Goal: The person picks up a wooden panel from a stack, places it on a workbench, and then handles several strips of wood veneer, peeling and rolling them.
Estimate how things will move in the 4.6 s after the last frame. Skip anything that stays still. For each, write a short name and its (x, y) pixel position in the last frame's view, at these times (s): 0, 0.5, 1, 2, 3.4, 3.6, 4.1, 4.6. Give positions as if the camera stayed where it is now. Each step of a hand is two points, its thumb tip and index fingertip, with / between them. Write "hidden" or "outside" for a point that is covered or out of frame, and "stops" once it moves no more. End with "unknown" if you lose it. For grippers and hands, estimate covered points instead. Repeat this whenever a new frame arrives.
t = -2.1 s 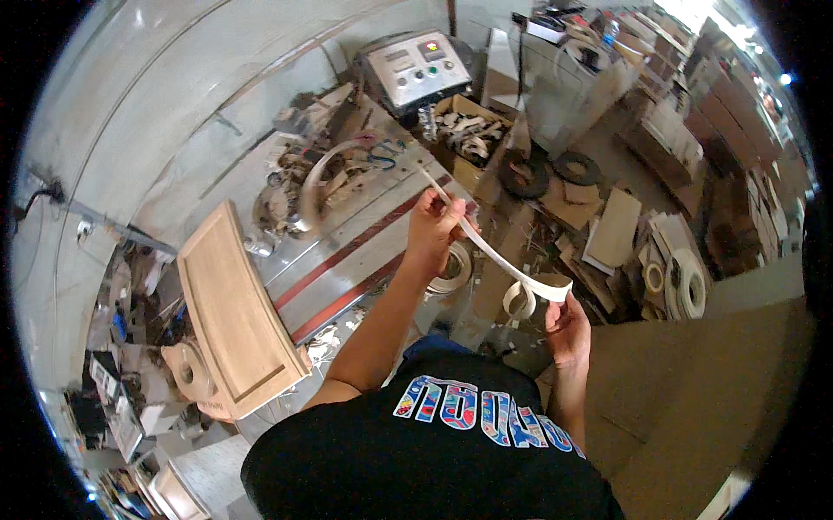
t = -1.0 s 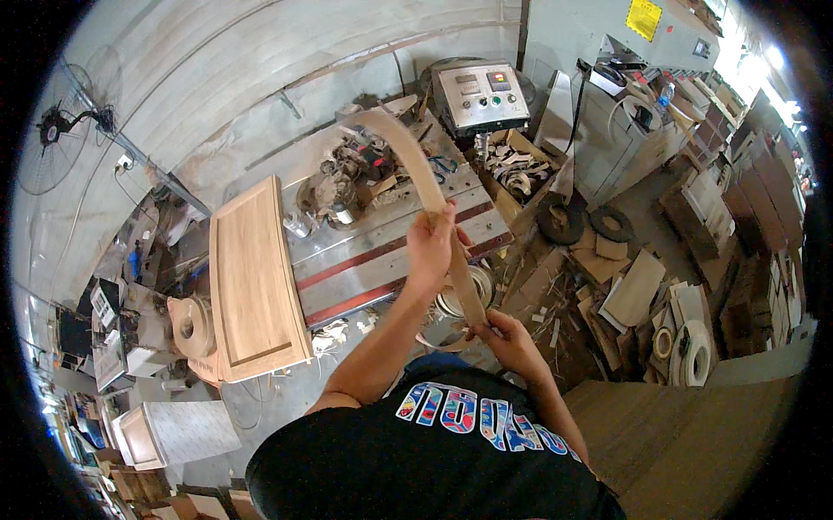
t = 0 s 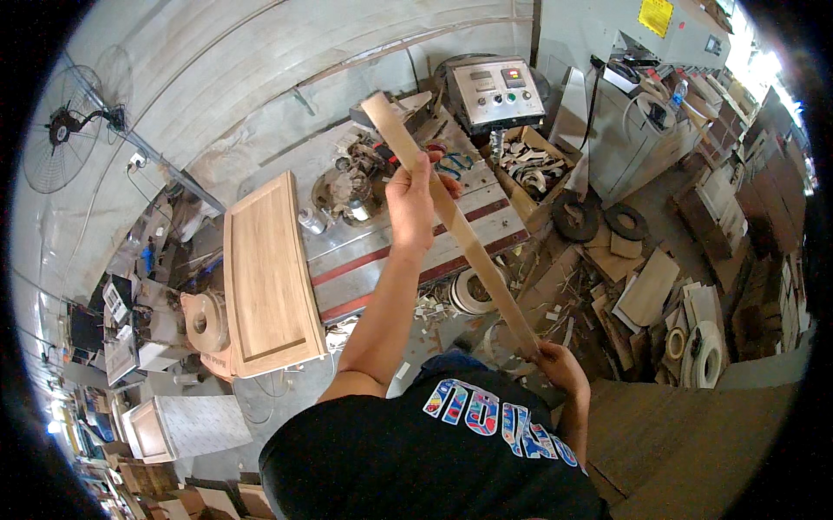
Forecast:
light wood veneer strip: (458, 227) (477, 247) (479, 255) (617, 275) (606, 306) (595, 280) (605, 303) (578, 317)
left hand: (422, 153)/(441, 159) (407, 148)/(439, 156) (406, 154)/(436, 159) (552, 335)/(554, 309) (584, 286)/(582, 283) (563, 217)/(563, 216) (603, 305)/(607, 304) (581, 289)/(582, 290)
right hand: (533, 357)/(531, 354) (548, 363)/(549, 363) (548, 366)/(548, 363) (608, 330)/(606, 328) (559, 356)/(566, 353) (572, 384)/(582, 378) (587, 351)/(600, 340) (571, 355)/(588, 330)

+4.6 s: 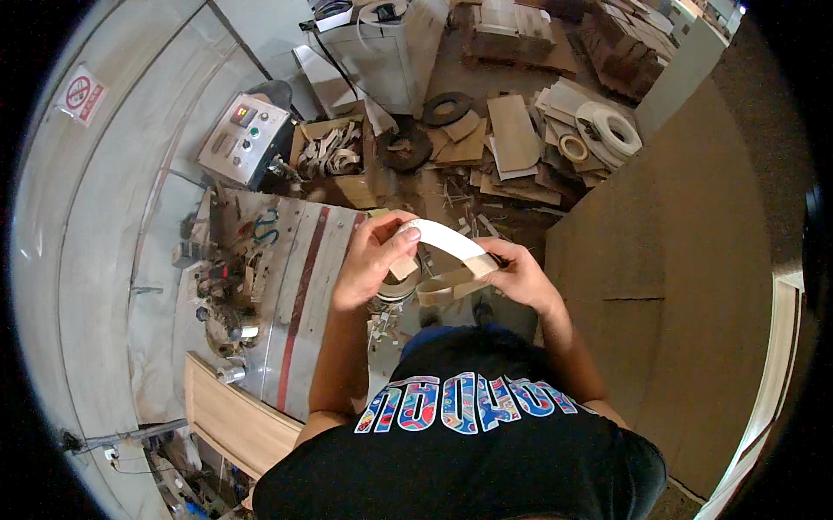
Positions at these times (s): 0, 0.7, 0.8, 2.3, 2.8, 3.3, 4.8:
light wood veneer strip: (445, 247) (423, 226) (429, 226) (462, 226) (445, 228) (451, 255) (454, 264)
left hand: (416, 231)/(421, 227) (405, 229)/(409, 212) (411, 231)/(415, 213) (453, 237)/(438, 194) (444, 214)/(447, 206) (442, 219)/(457, 234) (441, 226)/(464, 238)
right hand: (479, 275)/(470, 242) (512, 240)/(520, 217) (505, 242)/(513, 215) (478, 248)/(473, 237) (457, 264)/(464, 212) (453, 283)/(461, 224) (460, 292)/(459, 245)

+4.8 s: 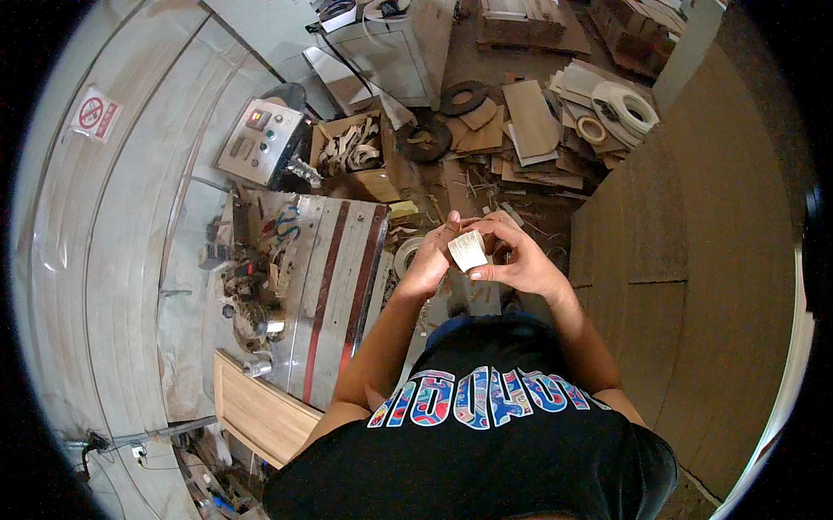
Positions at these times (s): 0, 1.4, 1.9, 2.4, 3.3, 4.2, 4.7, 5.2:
light wood veneer strip: (467, 250) (466, 223) (487, 227) (505, 227) (453, 208) (500, 212) (499, 221) (448, 196)
left hand: (453, 212)/(478, 224) (447, 216)/(453, 211) (464, 245)/(464, 248) (488, 258)/(481, 239) (443, 228)/(443, 225) (486, 240)/(481, 220) (491, 243)/(482, 218) (427, 208)/(435, 206)
right hand: (473, 278)/(470, 231) (483, 269)/(494, 237) (495, 232)/(525, 207) (503, 230)/(506, 195) (513, 246)/(495, 193) (506, 229)/(517, 186) (505, 222)/(505, 215) (478, 256)/(466, 234)

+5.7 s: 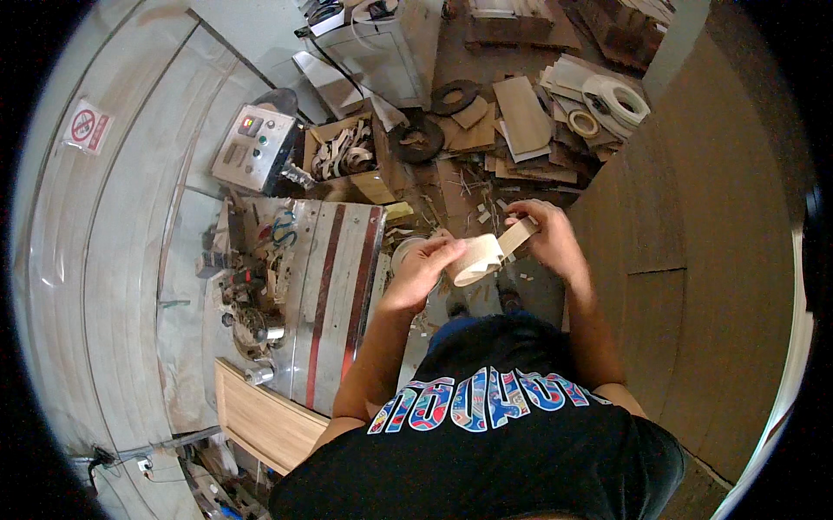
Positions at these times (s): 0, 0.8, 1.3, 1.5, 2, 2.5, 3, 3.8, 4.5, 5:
light wood veneer strip: (479, 257) (464, 246) (446, 217) (441, 218) (429, 205) (441, 205) (439, 206) (430, 214) (442, 219) (445, 231)
left hand: (455, 241)/(463, 251) (476, 254)/(466, 250) (438, 221)/(444, 223) (433, 219)/(440, 219) (411, 213)/(413, 208) (423, 223)/(428, 211) (418, 222)/(425, 205) (399, 216)/(417, 198) (401, 214)/(425, 195) (403, 216)/(434, 206)
right hand: (518, 228)/(511, 210) (517, 229)/(517, 214) (489, 255)/(473, 223) (487, 254)/(465, 220) (494, 239)/(482, 215) (515, 217)/(521, 199) (467, 282)/(486, 250) (455, 294)/(475, 267) (461, 287)/(483, 264) (466, 278)/(482, 265)

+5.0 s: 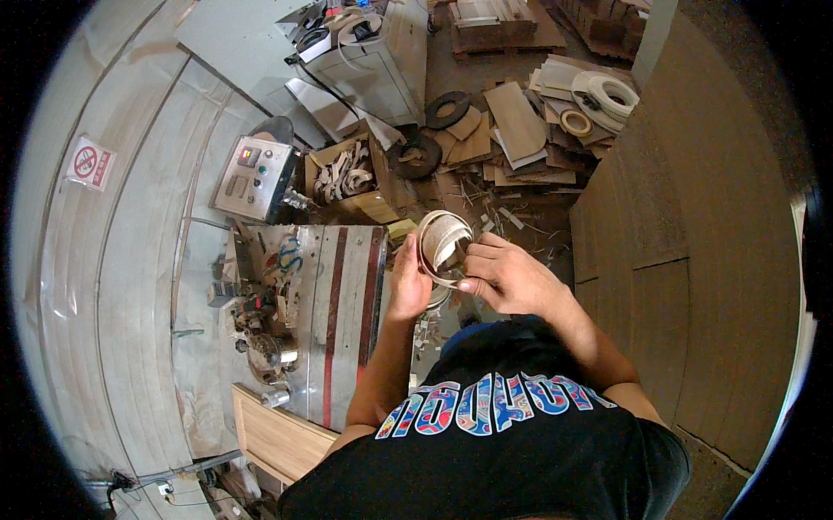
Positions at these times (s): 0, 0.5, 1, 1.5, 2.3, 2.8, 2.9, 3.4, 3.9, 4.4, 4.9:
light wood veneer strip: (445, 246) (458, 245) (471, 243) (608, 151) (312, 192) (312, 192) (312, 192) hidden hidden hidden hidden
left hand: (399, 236)/(429, 223) (411, 235)/(443, 230) (437, 235)/(453, 222) (471, 241)/(458, 223) (471, 290)/(468, 285) (403, 260)/(404, 258) (435, 284)/(433, 284) (471, 356)/(475, 357) (505, 424)/(511, 418) (495, 478)/(500, 469) (559, 488)/(559, 479)
right hand: (463, 292)/(478, 277) (469, 264)/(496, 225) (471, 274)/(476, 206) (573, 183)/(604, 124) (468, 213)/(464, 193) (475, 217)/(469, 207) (480, 252)/(475, 244) (493, 323)/(494, 322) (497, 406)/(500, 398) (489, 462)/(490, 458) (520, 500)/(520, 497)

